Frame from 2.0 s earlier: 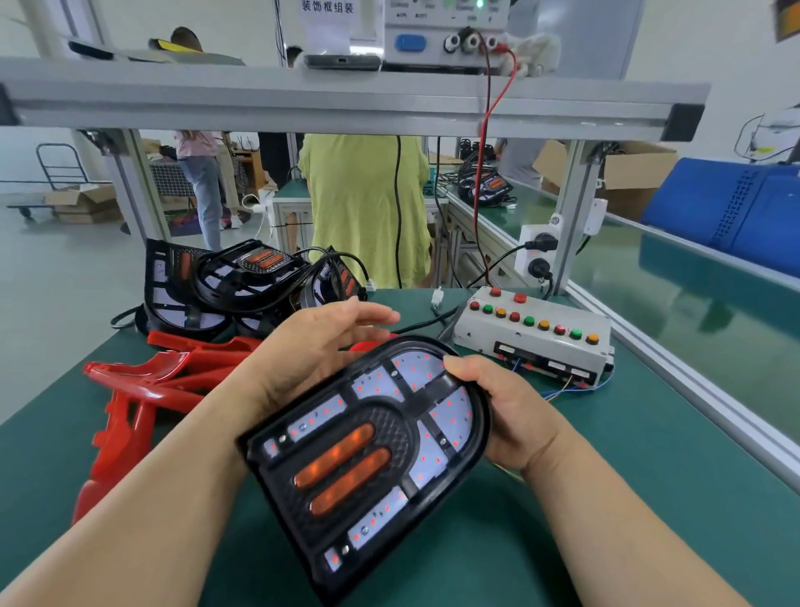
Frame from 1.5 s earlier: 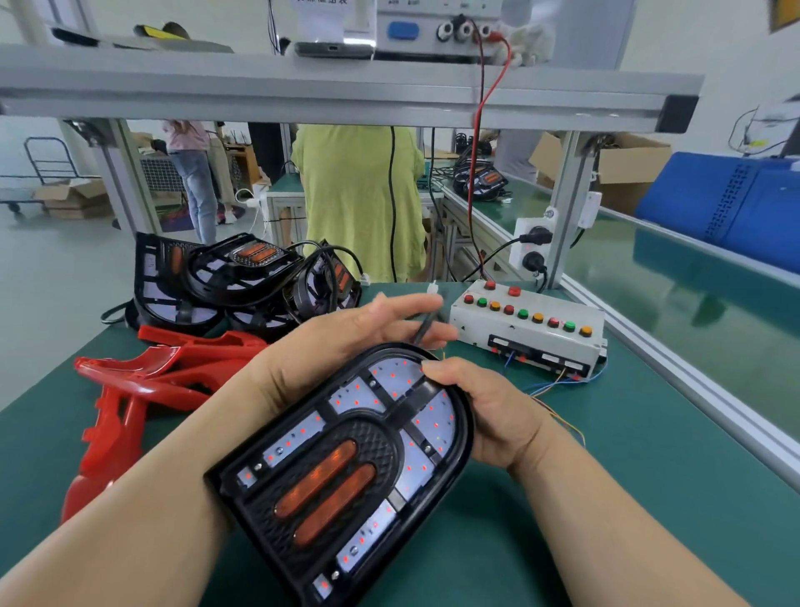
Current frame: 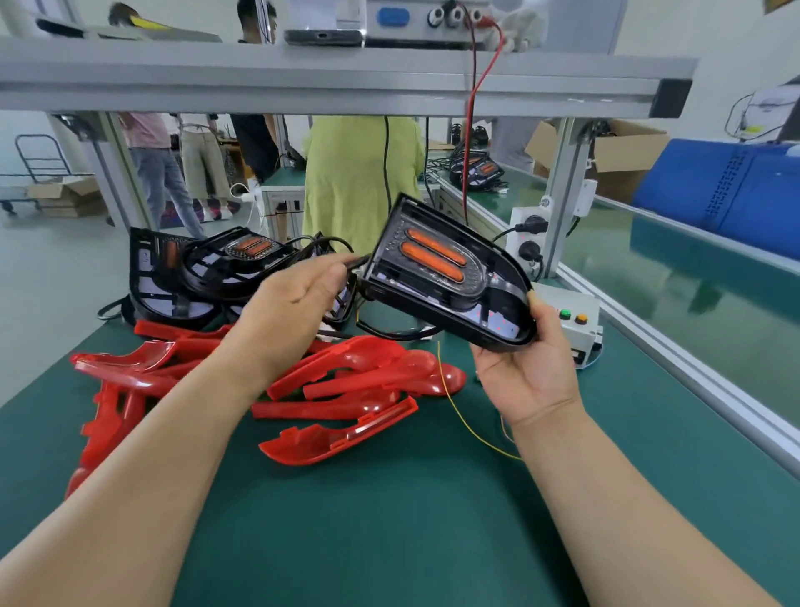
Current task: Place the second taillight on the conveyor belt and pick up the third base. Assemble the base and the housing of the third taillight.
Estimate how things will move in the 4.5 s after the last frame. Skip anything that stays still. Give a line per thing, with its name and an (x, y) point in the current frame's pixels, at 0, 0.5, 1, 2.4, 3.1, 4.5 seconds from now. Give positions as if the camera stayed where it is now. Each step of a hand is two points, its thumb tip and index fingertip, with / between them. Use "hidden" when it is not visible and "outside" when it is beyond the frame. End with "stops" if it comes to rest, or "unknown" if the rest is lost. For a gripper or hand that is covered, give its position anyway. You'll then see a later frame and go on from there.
black taillight base with orange lenses and cable: (448, 275) (421, 314) (405, 395) (434, 373) (381, 421) (420, 398)
curved red plastic housing piece: (335, 437) (335, 437) (335, 437) (317, 346) (428, 373) (459, 431)
left hand: (339, 264)/(365, 259) (308, 226)/(334, 199) (292, 333)/(312, 338) (317, 351)/(326, 332) (440, 347)/(430, 338) (431, 451)/(434, 416)
right hand: (519, 292)/(490, 273) (493, 308)/(453, 283) (467, 342)/(426, 340) (488, 341)/(453, 339) (449, 337)/(438, 321) (474, 372)/(443, 376)

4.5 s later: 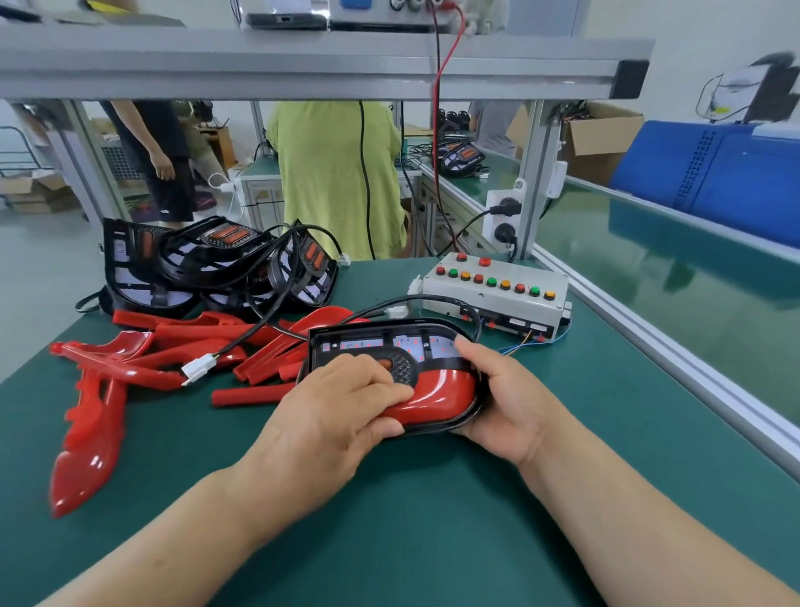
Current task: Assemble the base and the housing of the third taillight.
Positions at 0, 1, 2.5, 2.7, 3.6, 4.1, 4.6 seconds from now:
curved red plastic housing piece: (425, 398) (431, 395) (429, 400) (428, 399) (401, 400) (401, 406) (400, 408)
left hand: (401, 418)/(405, 388) (396, 415)/(404, 392) (392, 415)/(398, 391) (391, 415)/(397, 392) (332, 401)/(337, 426) (342, 420)/(350, 424) (344, 418)/(351, 423)
right hand: (444, 346)/(416, 352) (452, 344)/(416, 353) (452, 344)/(416, 352) (450, 338)/(413, 347) (433, 371)/(414, 340) stops

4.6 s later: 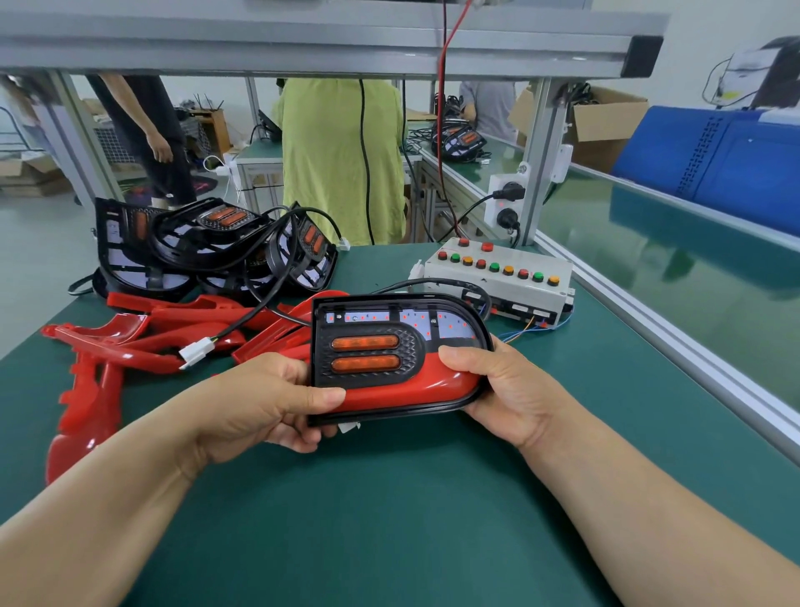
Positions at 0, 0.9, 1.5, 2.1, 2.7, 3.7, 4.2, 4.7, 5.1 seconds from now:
black taillight base with orange lenses and cable: (399, 355) (395, 357) (392, 378) (393, 376) (380, 376) (379, 377) (374, 370) (385, 360) (388, 364)
curved red plastic housing piece: (406, 390) (403, 391) (397, 418) (396, 413) (385, 415) (381, 414) (378, 407) (389, 393) (388, 397)
curved red plastic housing piece: (88, 411) (88, 411) (88, 411) (88, 411) (88, 411) (238, 358) (242, 315) (390, 316) (407, 324)
left hand: (346, 401)/(353, 408) (345, 400)/(351, 404) (325, 418)/(323, 423) (151, 289)/(151, 300) (94, 342)/(49, 390) (221, 354)/(233, 339) (229, 328)/(227, 325) (363, 320)/(387, 292) (380, 322)/(406, 299)
right hand: (434, 360)/(418, 328) (432, 361)/(413, 326) (429, 365)/(418, 339) (434, 356)/(419, 336) (424, 360)/(408, 343) (422, 356)/(415, 340) (443, 337)/(404, 336) (455, 312)/(415, 323) (457, 316)/(417, 332)

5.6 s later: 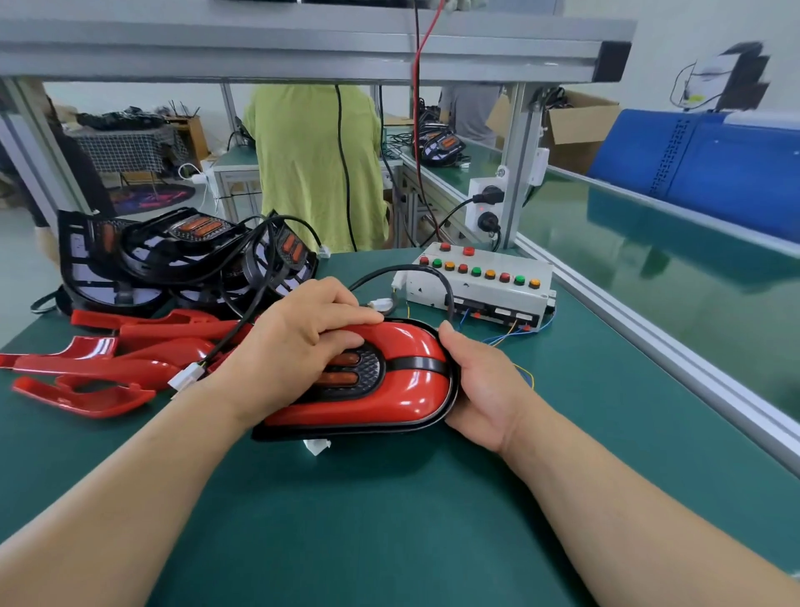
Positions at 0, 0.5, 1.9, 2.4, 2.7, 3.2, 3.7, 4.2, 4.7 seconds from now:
black taillight base with orange lenses and cable: (365, 377) (365, 378) (371, 387) (372, 389) (371, 388) (371, 392) (374, 391) (369, 388) (378, 365)
curved red plastic housing piece: (366, 408) (365, 411) (370, 418) (372, 423) (371, 422) (370, 427) (374, 424) (370, 423) (374, 399)
curved red plastic housing piece: (381, 338) (382, 338) (380, 344) (378, 341) (377, 342) (378, 346) (379, 346) (375, 344) (381, 321)
left hand: (356, 333)/(385, 317) (357, 332)/(386, 314) (364, 307)/(385, 302) (321, 320)/(339, 350) (321, 317)/(338, 347) (331, 326)/(344, 331) (337, 324)/(343, 343) (337, 319)/(342, 343) (284, 415)/(319, 400)
right hand: (436, 328)/(399, 345) (434, 327)/(400, 343) (403, 347)/(395, 347) (417, 347)/(407, 347) (417, 347)/(404, 348) (418, 351)/(413, 348) (414, 348)/(417, 347) (416, 347)/(413, 344) (432, 332)/(406, 333)

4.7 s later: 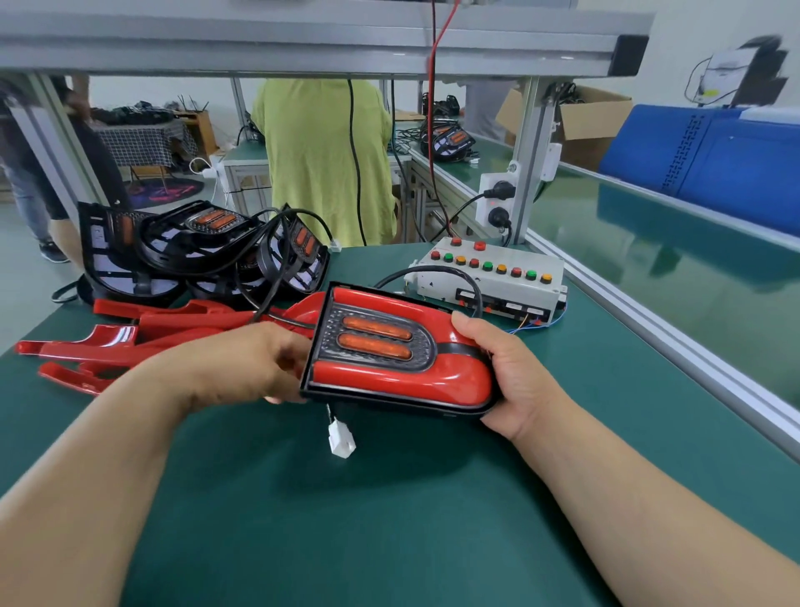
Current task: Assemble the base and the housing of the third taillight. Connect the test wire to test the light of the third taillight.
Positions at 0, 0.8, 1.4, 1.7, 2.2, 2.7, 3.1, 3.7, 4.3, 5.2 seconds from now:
black taillight base with orange lenses and cable: (400, 350) (406, 362) (378, 397) (374, 399) (388, 398) stops
curved red plastic housing piece: (400, 382) (410, 398) (383, 429) (379, 430) (390, 450) stops
curved red plastic housing piece: (402, 309) (406, 317) (382, 349) (380, 351) (396, 354) stops
multicolored test wire with white connector: (536, 363) (536, 363) (536, 363) (536, 363) (536, 363) (485, 343) (448, 333) (450, 332) (487, 333) (456, 288)
left hand: (300, 403)/(334, 389) (282, 382)/(283, 366) (326, 298)/(339, 304) (341, 310)/(351, 320) (345, 311)/(356, 306) (317, 288)/(339, 287) (338, 282)/(352, 273) (363, 295)/(382, 295) (359, 278)/(382, 273) (379, 304)/(399, 297)
right hand: (446, 323)/(419, 325) (447, 325)/(409, 332) (415, 350)/(401, 346) (413, 345)/(431, 358) (496, 316)/(478, 321) (494, 282)/(498, 296) (437, 280)/(427, 304) (435, 319)/(423, 314) (422, 306)/(426, 303) (417, 306)/(411, 286)

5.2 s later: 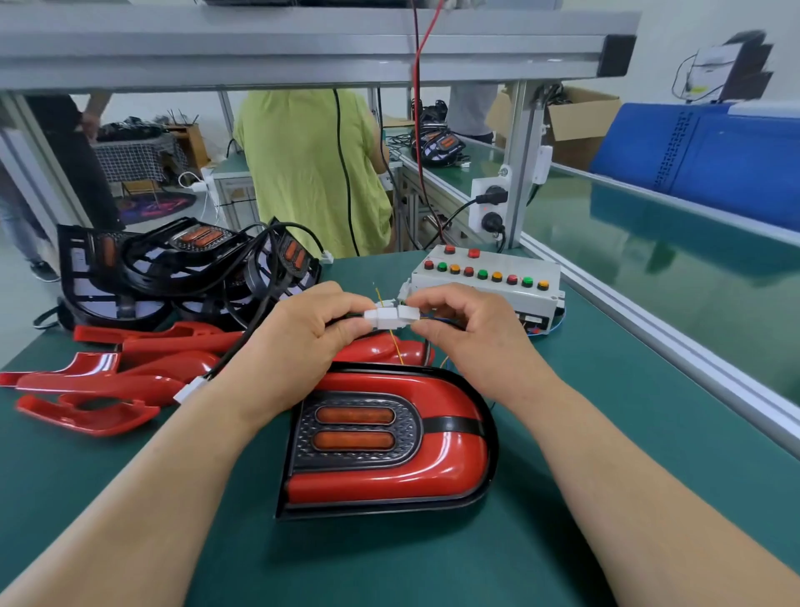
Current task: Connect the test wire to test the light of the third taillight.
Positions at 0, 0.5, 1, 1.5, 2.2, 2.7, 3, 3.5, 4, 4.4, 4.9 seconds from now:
left hand: (371, 322)/(391, 315) (366, 320)/(384, 312) (355, 305)/(359, 340) (359, 307)/(360, 346) (365, 329)/(367, 318) stops
right hand: (410, 322)/(403, 302) (406, 329)/(399, 310) (399, 336)/(395, 313) (390, 344)/(388, 319) (395, 337)/(394, 314) (415, 293)/(404, 297) (416, 287)/(424, 299) (399, 300)/(423, 291) (397, 302)/(425, 293) (403, 303)/(432, 302) (432, 301)/(459, 261)

